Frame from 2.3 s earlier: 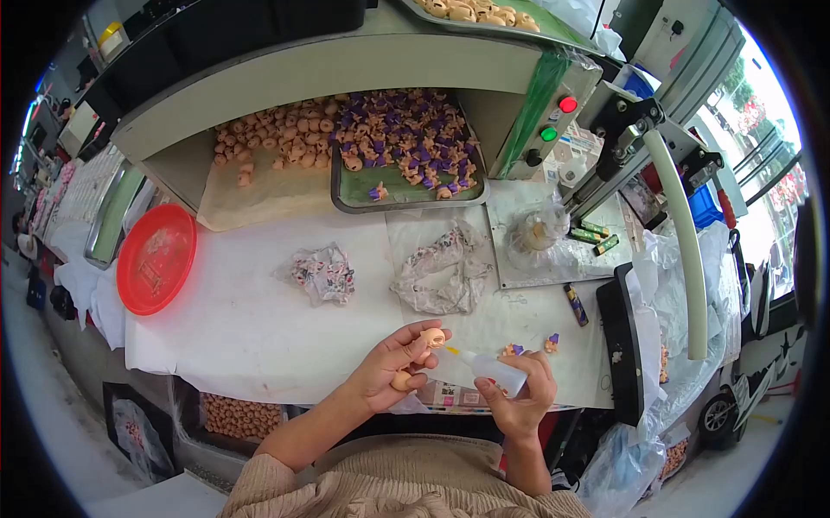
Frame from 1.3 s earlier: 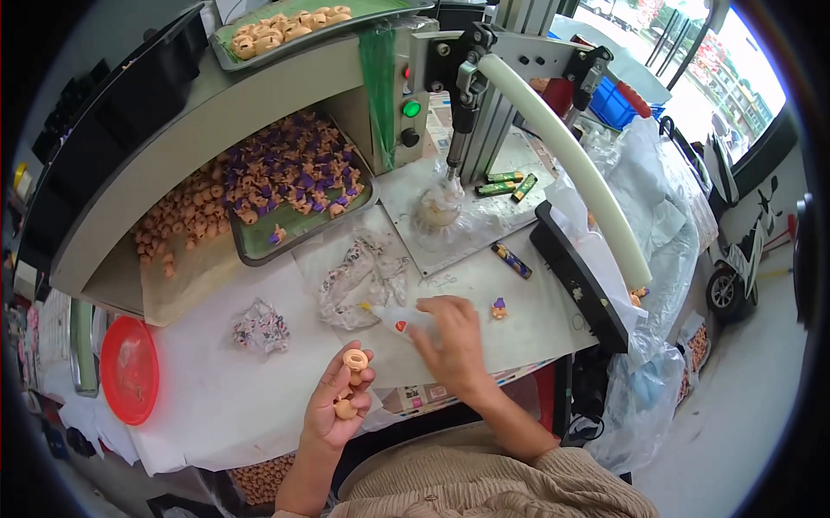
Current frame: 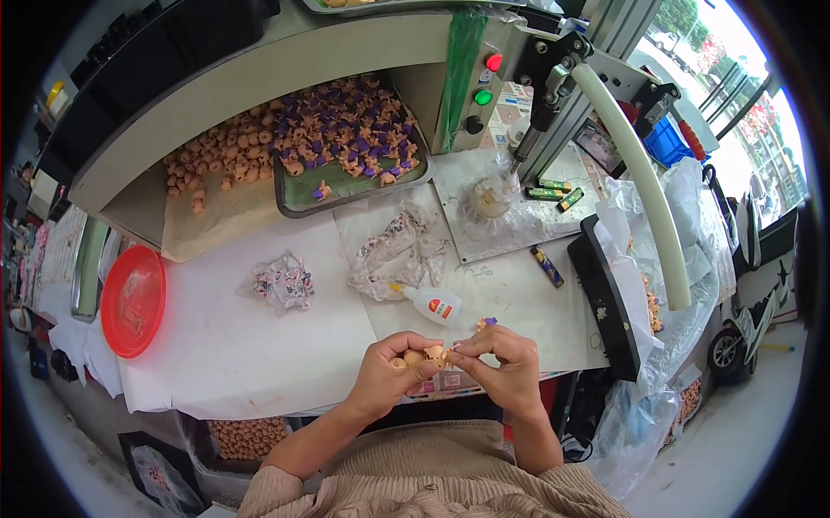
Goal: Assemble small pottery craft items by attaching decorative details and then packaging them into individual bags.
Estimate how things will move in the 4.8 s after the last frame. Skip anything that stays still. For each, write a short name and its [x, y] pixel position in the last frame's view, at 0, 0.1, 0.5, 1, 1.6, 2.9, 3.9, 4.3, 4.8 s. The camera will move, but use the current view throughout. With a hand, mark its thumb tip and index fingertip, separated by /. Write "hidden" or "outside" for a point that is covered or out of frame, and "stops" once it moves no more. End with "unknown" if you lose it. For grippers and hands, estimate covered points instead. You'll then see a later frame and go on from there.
white glue bottle: [436, 306] [436, 306] [436, 306] [436, 306] [436, 306] [436, 306] [436, 306] [429, 304] [473, 331]
white press lever: [647, 179] [647, 179] [647, 179] [605, 12] outside outside [648, 183] [646, 173] [646, 173]
peach doll head: [434, 354] [434, 353] [432, 344] [429, 347] [442, 302] [520, 207] hidden hidden hidden
peach doll head: hidden hidden hidden hidden hidden hidden [421, 258] [344, 319] [355, 337]
peach doll head: hidden hidden hidden hidden hidden hidden [398, 302] [332, 368] [343, 378]
purple doll body: [450, 357] [449, 355] [445, 336] [438, 331] [442, 281] [516, 198] hidden hidden hidden
assembled purple doll figure: hidden hidden hidden [511, 197] [528, 205] hidden hidden hidden hidden
left hand: [435, 363]/[438, 345] [435, 364]/[438, 348] [426, 349]/[430, 336] [416, 348]/[434, 337] [434, 306]/[442, 289] [519, 212]/[512, 195] [419, 244]/[432, 248] [324, 312]/[349, 304] [338, 329]/[361, 323]
right hand: [457, 358]/[463, 351] [454, 356]/[462, 348] [449, 343]/[451, 330] unknown

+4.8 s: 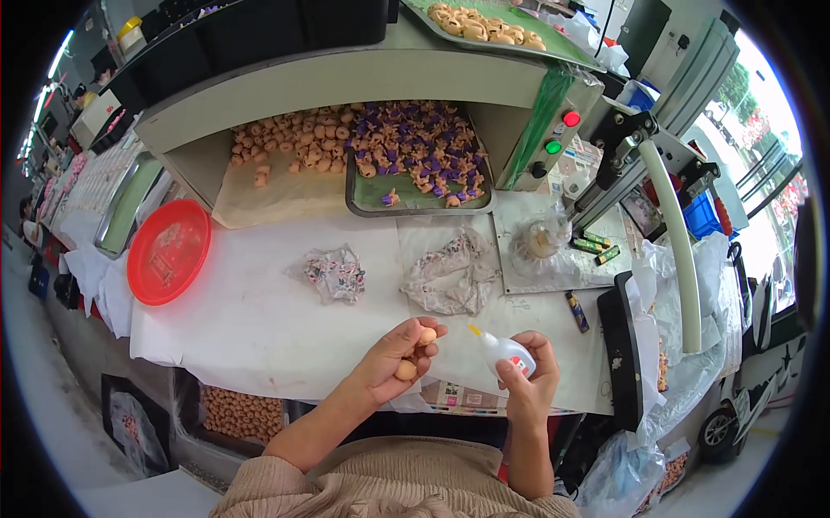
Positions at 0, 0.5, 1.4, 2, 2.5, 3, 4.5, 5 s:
white glue bottle: [508, 356] [509, 365] [504, 372] [502, 373] [513, 370] [467, 314] [474, 324] [474, 324]
peach doll head: [425, 335] [439, 333] [442, 336] [446, 336] [446, 335] [448, 334] [489, 374] [488, 360]
peach doll head: [405, 370] [409, 373] [411, 373] [412, 374] [414, 375] [419, 376] [461, 370] [463, 362]
purple doll body: [519, 355] [519, 355] [519, 355] [519, 355] [519, 355] [519, 355] [484, 383] [485, 367]
left hand: [413, 325]/[432, 324] [432, 336]/[444, 324] [434, 338]/[444, 326] [436, 343]/[446, 323] [435, 341]/[446, 323] [435, 337]/[450, 322] [490, 381]/[491, 365] [491, 368]/[486, 358]
right hand: [497, 360]/[515, 339] [493, 370]/[515, 356] [489, 372]/[511, 360] [489, 374]/[511, 360] [501, 368]/[522, 358] [476, 320]/[495, 304] [507, 387]/[509, 375] [502, 370]/[505, 359]

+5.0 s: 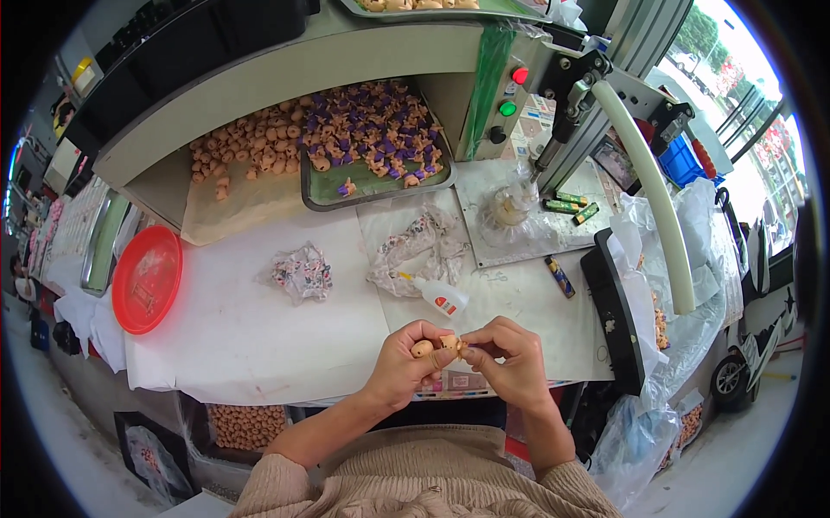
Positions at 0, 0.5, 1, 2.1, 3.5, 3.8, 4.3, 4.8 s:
white glue bottle: [442, 298] [442, 298] [442, 298] [442, 298] [442, 298] [442, 298] [467, 322] [500, 332]
white press lever: [658, 190] [700, 153] [547, 9] [547, 9] [698, 233] [654, 192] stops
peach doll head: [449, 343] [429, 336] [430, 333] [531, 208] hidden hidden hidden hidden
peach doll head: [421, 348] [395, 379] [396, 382] hidden hidden [449, 276] [428, 347] [408, 318]
purple doll body: [462, 347] [439, 323] [424, 308] [519, 195] hidden hidden hidden hidden
left hand: [452, 352]/[447, 341] [423, 330]/[435, 321] [418, 333]/[435, 321] [537, 211]/[532, 211] [530, 237]/[526, 219] [458, 241]/[467, 236] [422, 338]/[436, 323] [401, 317]/[415, 297]
right hand: [464, 354]/[465, 341] [656, 159]/[660, 125] [661, 104]/[654, 88] [687, 336]/[692, 320] [738, 290]/[736, 259] [532, 306]/[552, 274] [511, 335]/[521, 311] [481, 331]/[503, 307]

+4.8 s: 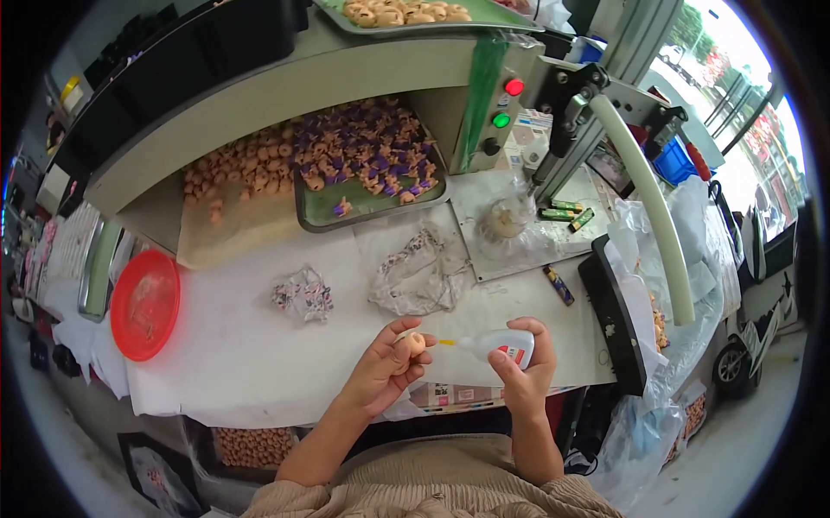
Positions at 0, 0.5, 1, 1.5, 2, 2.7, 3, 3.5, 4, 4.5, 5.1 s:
white glue bottle: [503, 347] [490, 357] [485, 357] [493, 359] [493, 362] [494, 362] [500, 349] [467, 308] [462, 310] stops
peach doll head: [414, 343] [411, 341] [413, 342] [415, 344] [418, 346] [415, 348] [411, 348] [350, 342] [335, 350] [337, 350] [382, 365]
peach doll head: hidden hidden hidden hidden hidden hidden hidden [340, 365] [323, 372] [316, 364] [353, 374]
purple doll body: [342, 207] [342, 207] [342, 207] [342, 207] [342, 207] [342, 207] [342, 207] [342, 207] [366, 251] [397, 305] [415, 345]
left hand: [407, 343]/[420, 322] [396, 343]/[412, 324] [393, 337]/[418, 328] [399, 342]/[418, 331] [402, 344]/[420, 332] [399, 348]/[417, 333] [397, 350]/[414, 332] [329, 342]/[361, 330] [310, 349]/[341, 335] [324, 356]/[342, 332] [376, 373]/[385, 351]
right hand: [487, 353]/[508, 327] [464, 362]/[490, 336] [460, 362]/[485, 337] [472, 361]/[497, 340] [472, 364]/[495, 342] [472, 366]/[495, 345] [477, 353]/[498, 335] [449, 312]/[460, 298] [321, 207]/[303, 203] [354, 329]/[355, 310] [395, 369]/[396, 354]

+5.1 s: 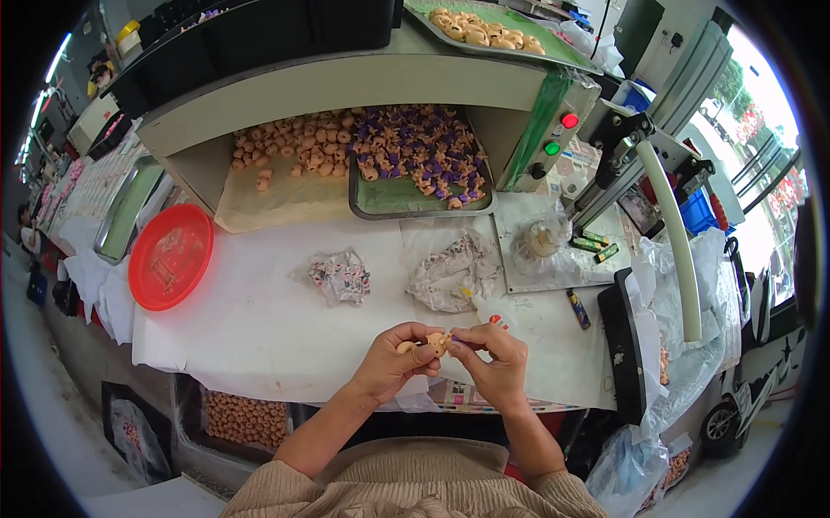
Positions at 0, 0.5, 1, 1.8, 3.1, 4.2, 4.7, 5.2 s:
white glue bottle: [492, 316] [492, 316] [492, 316] [492, 316] [492, 316] [492, 316] [512, 341] [519, 360]
white press lever: hidden hidden [675, 105] [679, 238] stops
peach doll head: hidden hidden [572, 246] [660, 283] hidden hidden hidden hidden
peach doll head: [436, 343] [448, 346] [469, 349] [454, 332] [574, 249] hidden hidden hidden
peach doll head: [406, 348] [419, 353] hidden hidden hidden [531, 296] [461, 325] [454, 336]
purple doll body: hidden hidden [575, 239] [671, 288] hidden hidden hidden hidden
purple doll body: [449, 339] [460, 338] [467, 335] [422, 313] [548, 239] hidden hidden hidden
left hand: [430, 348]/[439, 331] [438, 349]/[447, 338] [459, 344]/[471, 342] [445, 331]/[457, 319] [574, 251]/[571, 236] [538, 294]/[538, 279] [451, 323]/[464, 310] [445, 336]/[459, 321]
right hand: [451, 346]/[456, 332] [477, 336]/[474, 326] [697, 88]/[697, 63] [649, 296]/[653, 281] [665, 292]/[669, 276] [565, 328]/[581, 303] [519, 348]/[529, 323] [504, 363]/[528, 347]

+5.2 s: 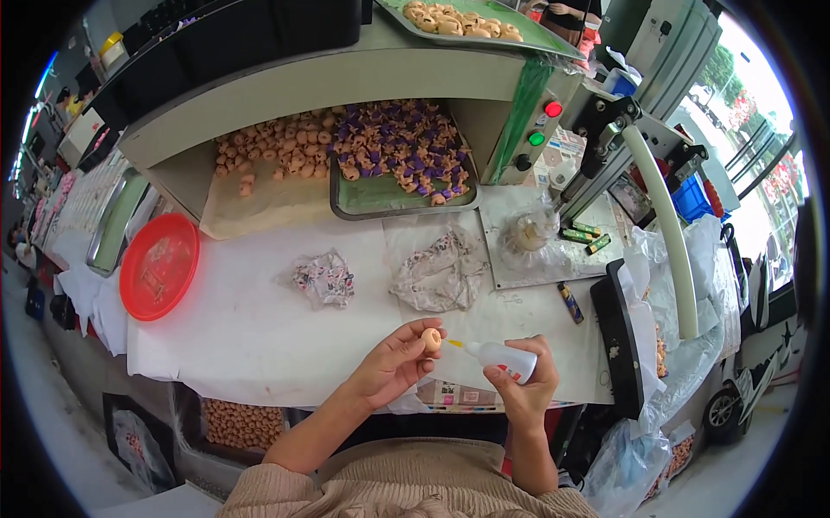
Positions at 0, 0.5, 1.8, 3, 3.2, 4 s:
white glue bottle: [506, 360] [503, 364] [506, 366] [470, 310] [467, 309] hidden
peach doll head: [431, 339] [433, 340] [441, 341] [368, 326] [363, 327] [375, 327]
purple doll body: hidden hidden hidden [426, 196] [426, 196] [404, 292]
left hand: [421, 340]/[436, 323] [421, 339]/[441, 329] [427, 338]/[447, 328] [353, 329]/[375, 311] [349, 331]/[373, 313] [362, 327]/[383, 311]
right hand: [483, 367]/[508, 349] [482, 372]/[504, 353] [485, 370]/[507, 354] [471, 300]/[480, 288] [446, 229]/[446, 218] [408, 298]/[405, 282]

